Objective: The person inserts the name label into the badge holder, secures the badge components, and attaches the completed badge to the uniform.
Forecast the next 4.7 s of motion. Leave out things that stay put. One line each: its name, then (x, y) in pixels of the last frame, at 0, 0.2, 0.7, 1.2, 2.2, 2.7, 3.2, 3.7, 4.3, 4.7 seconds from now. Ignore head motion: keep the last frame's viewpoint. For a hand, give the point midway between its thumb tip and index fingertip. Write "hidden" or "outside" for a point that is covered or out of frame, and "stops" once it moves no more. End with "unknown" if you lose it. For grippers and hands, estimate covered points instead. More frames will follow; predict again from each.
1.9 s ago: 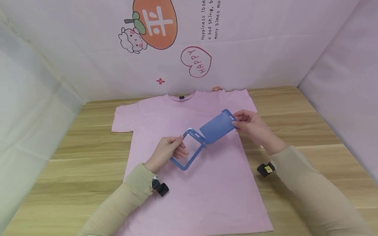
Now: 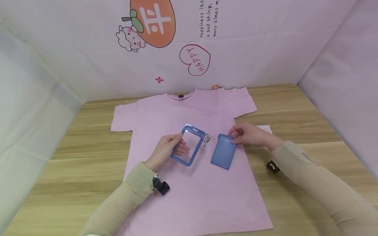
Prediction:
white printed ID card: (265, 130) (265, 130) (265, 130) (265, 130) (265, 130) (265, 130) (265, 130) (269, 137) (269, 138) (266, 139)
right hand: (234, 139) (234, 140) (235, 140) (237, 137) (252, 123) (261, 122) (265, 125) (261, 130) (267, 129) (272, 130)

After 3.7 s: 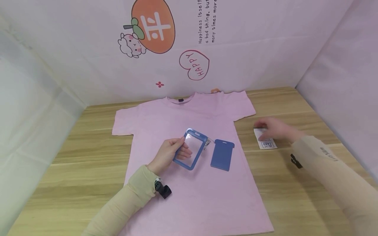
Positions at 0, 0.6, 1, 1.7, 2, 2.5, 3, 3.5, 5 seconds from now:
white printed ID card: (265, 139) (265, 140) (262, 141) (260, 138) (259, 138) (262, 139) (262, 142) (267, 142) (226, 133)
right hand: (260, 133) (265, 132) (270, 133) (262, 131) (257, 137) (256, 138) (255, 139) (259, 137) (229, 122)

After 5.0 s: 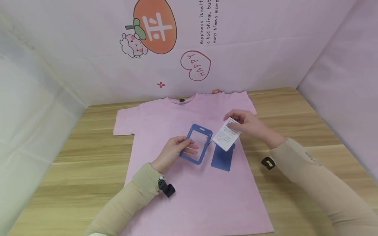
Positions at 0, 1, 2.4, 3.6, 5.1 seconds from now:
white printed ID card: (227, 134) (202, 140) (197, 146) (196, 146) (194, 147)
right hand: (230, 122) (213, 132) (207, 137) (223, 125) (222, 148)

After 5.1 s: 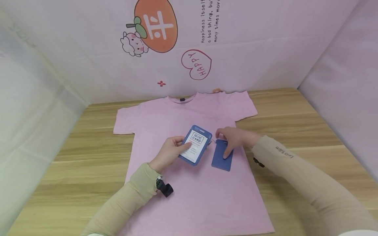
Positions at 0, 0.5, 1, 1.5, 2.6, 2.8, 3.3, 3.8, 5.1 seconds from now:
blue badge holder frame with clear window: (196, 145) (196, 146) (197, 146) (197, 146) (198, 147) (199, 148) (201, 149) stops
solid blue badge back plate: (223, 155) (223, 156) (224, 156) (224, 153) (225, 119) (221, 121) (218, 125) (222, 123) (221, 127)
white printed ID card: (194, 146) (195, 146) (197, 147) (196, 146) (197, 148) (197, 148) (200, 149) stops
left hand: (195, 143) (197, 144) (198, 145) (197, 143) (200, 144) (200, 145) (202, 145) stops
right hand: (223, 148) (224, 150) (228, 149) (230, 145) (237, 110) (233, 111) (229, 113) (231, 113) (230, 117)

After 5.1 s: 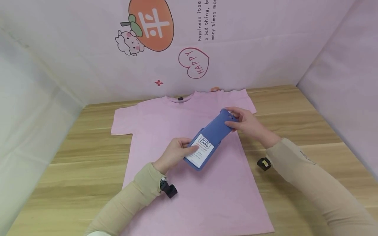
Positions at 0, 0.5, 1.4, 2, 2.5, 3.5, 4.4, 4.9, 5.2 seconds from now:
blue badge holder frame with clear window: (201, 149) (202, 150) (202, 150) (200, 151) (200, 150) (203, 141) stops
solid blue badge back plate: (219, 127) (217, 130) (213, 134) (209, 138) (206, 140) (209, 135) stops
white printed ID card: (200, 151) (200, 152) (199, 154) (196, 157) (196, 159) (196, 149) (192, 143) stops
left hand: (202, 147) (203, 148) (203, 147) (201, 148) (201, 148) (199, 138) (194, 137) stops
right hand: (228, 116) (227, 118) (224, 122) (217, 125) (216, 126) (219, 122) (223, 125) (222, 128) (222, 128)

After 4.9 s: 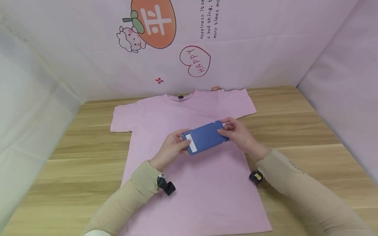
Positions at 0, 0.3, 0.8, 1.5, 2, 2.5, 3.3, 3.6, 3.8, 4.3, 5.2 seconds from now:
blue badge holder frame with clear window: (201, 138) (202, 138) (204, 138) (203, 138) (194, 134) (183, 132) (174, 135) (173, 134) (173, 134) (174, 134) (182, 135)
solid blue badge back plate: (208, 136) (208, 135) (207, 137) (204, 138) (194, 133) (183, 131) (175, 134) (173, 134) (174, 134) (175, 134) (182, 135)
metal badge clip with clear strap: hidden hidden hidden hidden (206, 142) (206, 142) (206, 142) (205, 141) (205, 140) (206, 134) (209, 124)
left hand: (196, 136) (196, 136) (197, 135) (197, 136) (186, 133) (175, 132) (166, 135) (165, 135) (165, 134) (166, 134) (173, 135)
right hand: (223, 127) (223, 128) (221, 128) (216, 129) (215, 122) (211, 128) (207, 137) (207, 139) (208, 140) (208, 136) (213, 122)

